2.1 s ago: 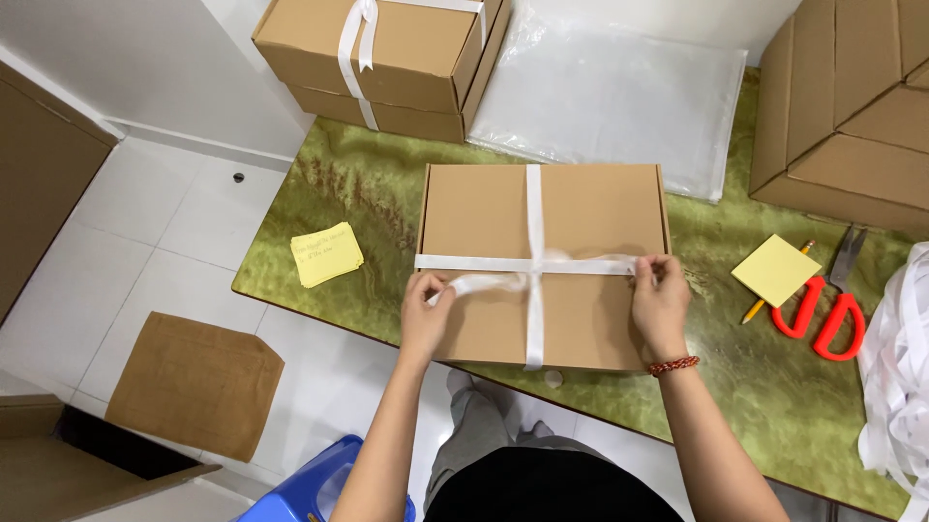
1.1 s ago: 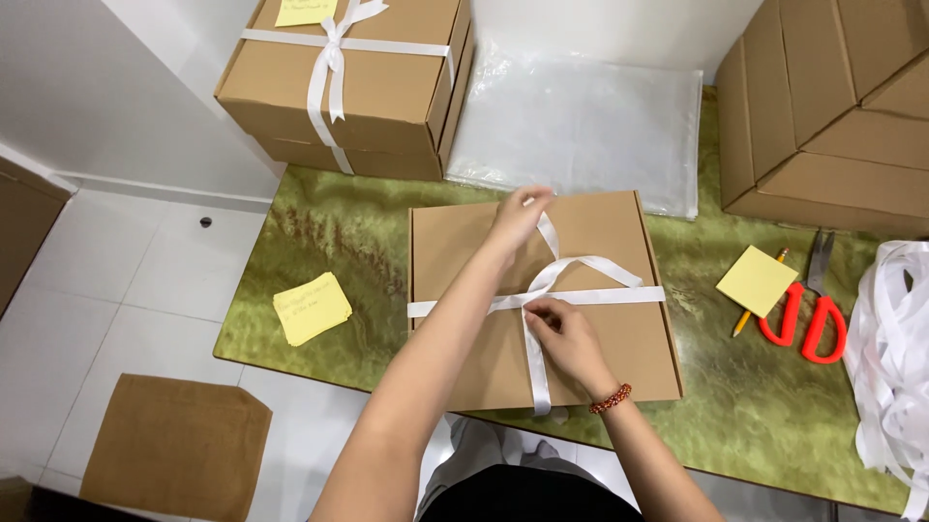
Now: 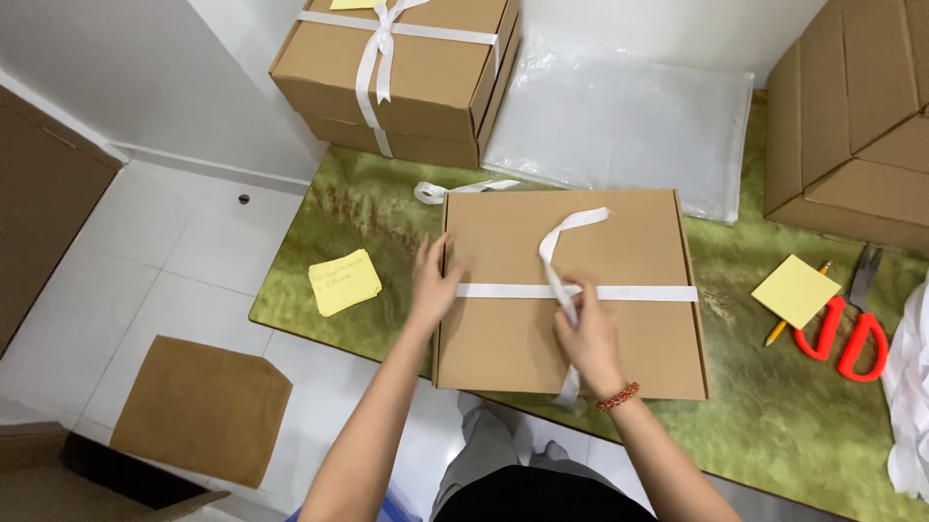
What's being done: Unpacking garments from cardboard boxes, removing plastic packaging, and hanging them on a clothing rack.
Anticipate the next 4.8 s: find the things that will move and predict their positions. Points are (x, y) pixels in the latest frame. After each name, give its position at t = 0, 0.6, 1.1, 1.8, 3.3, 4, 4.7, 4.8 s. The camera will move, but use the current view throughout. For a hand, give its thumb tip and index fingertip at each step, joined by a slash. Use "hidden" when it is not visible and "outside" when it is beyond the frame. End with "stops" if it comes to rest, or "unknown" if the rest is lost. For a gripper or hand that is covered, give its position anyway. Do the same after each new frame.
flat brown cardboard box: (568, 293) (560, 285) (566, 294) (587, 315) (616, 325) (598, 259) (582, 240) (581, 239)
long white ribbon: (563, 293) (563, 287) (563, 287) (565, 264) (339, 249) outside (439, 346) (446, 345)
left hand: (465, 260)/(448, 231) (456, 321)/(429, 309) (462, 323)/(431, 307) (461, 254)/(442, 225) (215, 208)/(209, 179) outside (467, 333)/(477, 322) (483, 335)/(493, 325)
right hand: (561, 318)/(567, 281) (761, 400)/(815, 370) (680, 349)/(682, 357) (746, 340)/(730, 337) (805, 349)/(783, 343) (740, 291)/(729, 286) (731, 265)/(702, 285) (732, 268)/(701, 290)

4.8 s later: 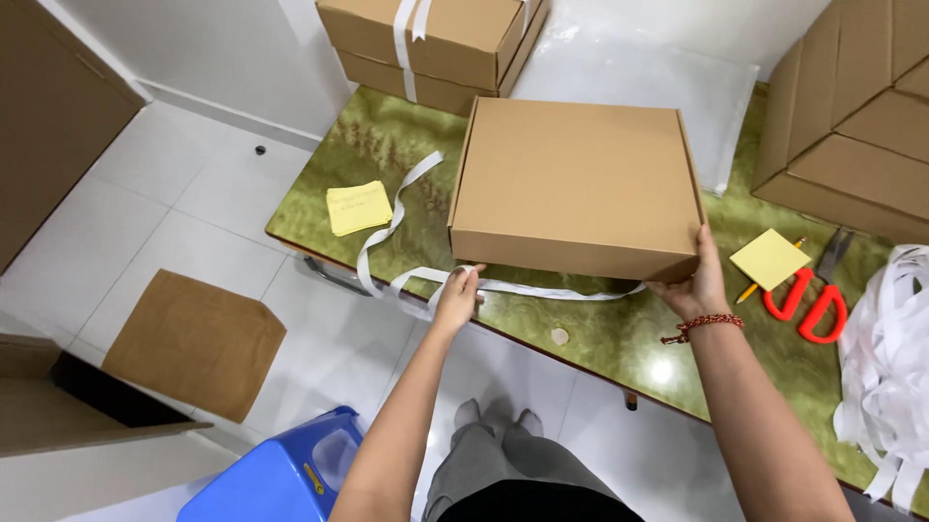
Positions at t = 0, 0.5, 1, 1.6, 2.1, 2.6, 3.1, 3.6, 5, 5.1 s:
flat brown cardboard box: (576, 187) (573, 189) (575, 195) (510, 330) stops
long white ribbon: (440, 278) (461, 369) (448, 391) (352, 477) outside outside outside outside outside outside
left hand: (476, 271)/(486, 265) (469, 358)/(472, 372) (452, 375)/(463, 370) (349, 431)/(379, 421) outside outside/(254, 501) (260, 461)/(291, 428) (200, 477)/(287, 419) (26, 478)/(76, 429) (9, 473)/(62, 412)
right hand: (708, 218)/(680, 248) (699, 226)/(666, 248) (641, 255)/(688, 274) (352, 412)/(340, 408) (293, 408)/(314, 451) (250, 475)/(289, 496) (231, 482)/(255, 482) (200, 497)/(195, 483) (282, 511)/(262, 497) outside/(258, 510)

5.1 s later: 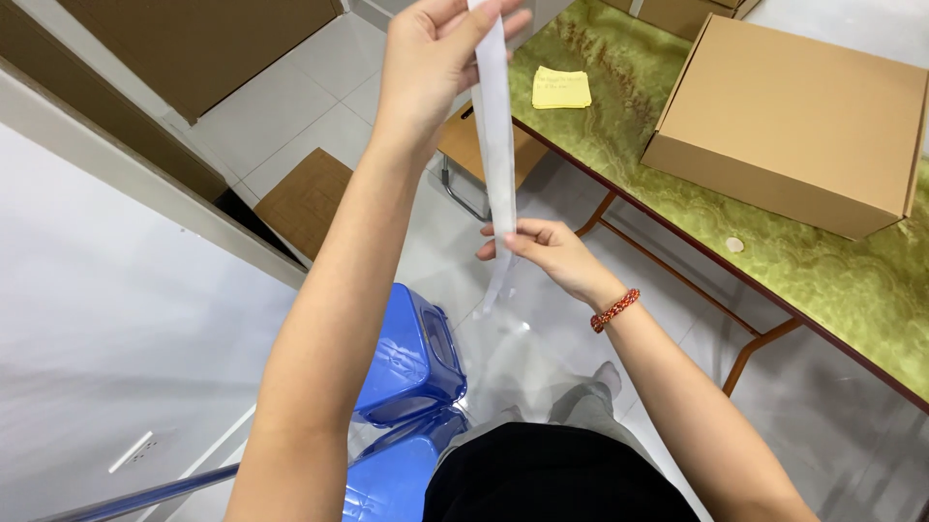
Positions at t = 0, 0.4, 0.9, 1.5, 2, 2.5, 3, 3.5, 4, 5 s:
long white ribbon: (496, 152) (468, 166) (612, 181) (611, 154) (599, 129) (590, 141) (603, 138) (574, 166) (562, 179) (660, 198)
left hand: (501, 1)/outside (382, 52)/(383, 43) (512, 241)/(519, 254) (518, 174)/(535, 181) (608, 154)/(615, 158) (572, 255)/(573, 264) (622, 150)/(610, 111) (617, 115)/(607, 113) (614, 99)/(603, 119) (798, 133)/(778, 117)
right hand: (504, 236)/(484, 235) (547, 246)/(539, 269) (609, 149)/(586, 151) (634, 75)/(611, 69) (614, 46)/(584, 59) (624, 3)/(603, 6) (615, 50)/(598, 43) (608, 79)/(597, 77) (630, 92)/(613, 121) (793, 148)/(674, 97)

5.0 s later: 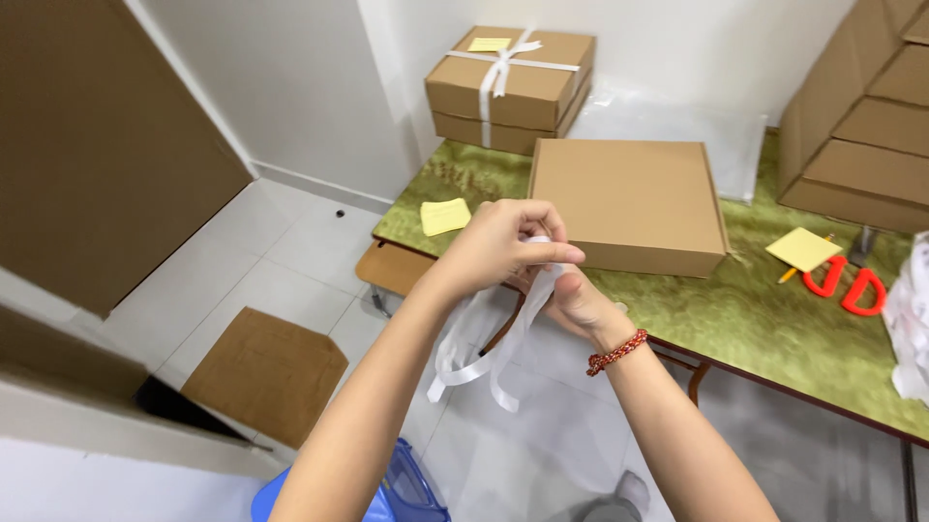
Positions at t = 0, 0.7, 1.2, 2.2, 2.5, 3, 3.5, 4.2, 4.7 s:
flat brown cardboard box: (629, 203) (629, 203) (629, 203) (629, 203) (597, 213) (561, 230) (555, 237) (573, 220) (562, 151)
long white ribbon: (508, 326) (868, 274) outside hidden hidden hidden hidden hidden hidden
left hand: (577, 260)/(561, 250) (850, 148)/(832, 159) outside (571, 299)/(565, 305) (505, 292)/(502, 299) (487, 280)/(484, 308) (484, 301)/(490, 315) (492, 195)/(487, 193) (502, 69)/(490, 74)
right hand: (583, 267)/(501, 236) (865, 316)/(874, 322) outside (719, 256)/(717, 255) (692, 246)/(691, 254) (661, 272)/(660, 276) (654, 256)/(652, 261) (656, 227)/(659, 209) (636, 170)/(648, 140)

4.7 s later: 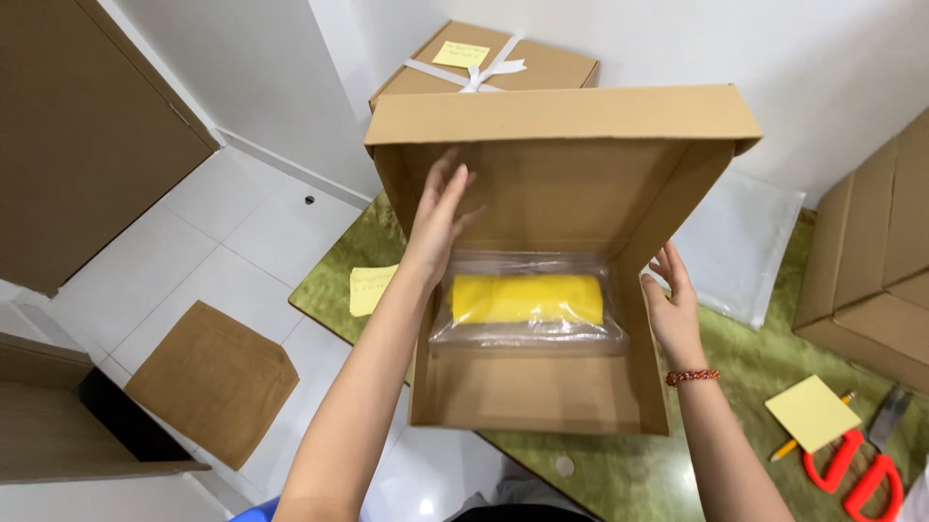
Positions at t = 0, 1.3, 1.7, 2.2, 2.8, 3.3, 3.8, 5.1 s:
clear plastic zip bag: (528, 307) (525, 319) (533, 315) (544, 303) (543, 373) (583, 481) (549, 476) outside
rolled yellow garment: (527, 300) (531, 320) (527, 317) (516, 323) (520, 342) (522, 387) stops
left hand: (465, 166)/(455, 149) (484, 356)/(477, 355) (443, 284)/(464, 288) (433, 282)/(425, 222) (403, 331)/(413, 293) (402, 423)/(348, 366) (730, 487)/(733, 460) (641, 518)/(626, 510)
right hand: (646, 280)/(670, 242) (598, 363)/(604, 296) (633, 301)/(642, 267) (689, 271)/(679, 253) (764, 364)/(758, 349) (776, 428)/(765, 419) (726, 459)/(710, 445) (750, 434)/(731, 440)

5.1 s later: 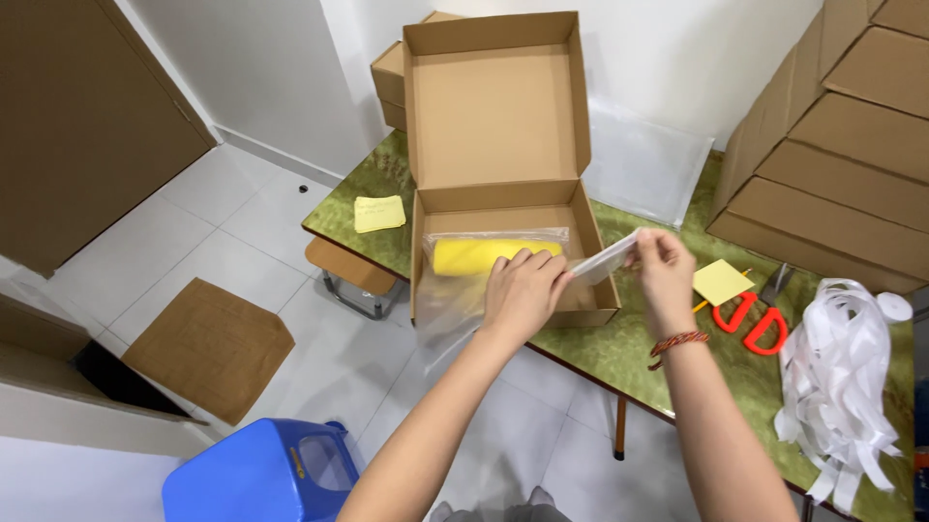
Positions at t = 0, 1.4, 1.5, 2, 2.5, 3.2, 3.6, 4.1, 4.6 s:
clear plastic zip bag: (486, 283) (520, 284) (522, 283) (522, 287) (519, 313) (543, 314) (527, 319) (535, 281) (603, 205)
rolled yellow garment: (495, 257) (495, 257) (495, 257) (495, 257) (495, 257) (495, 257) (494, 262) (477, 226) (507, 145)
left hand: (568, 276)/(560, 280) (446, 320)/(454, 317) (464, 331)/(460, 326) (468, 304)/(474, 300) (450, 316)/(471, 272) (461, 343)/(487, 286) (438, 227)/(453, 205) (432, 206)/(441, 185) (457, 203)/(447, 212)
right hand: (642, 232)/(630, 239) (676, 248)/(662, 246) (675, 250)/(661, 249) (617, 285)/(661, 254) (612, 337)/(639, 302) (511, 296)/(510, 264) (525, 291)/(511, 243) (500, 256)/(494, 220) (494, 177)/(497, 184)

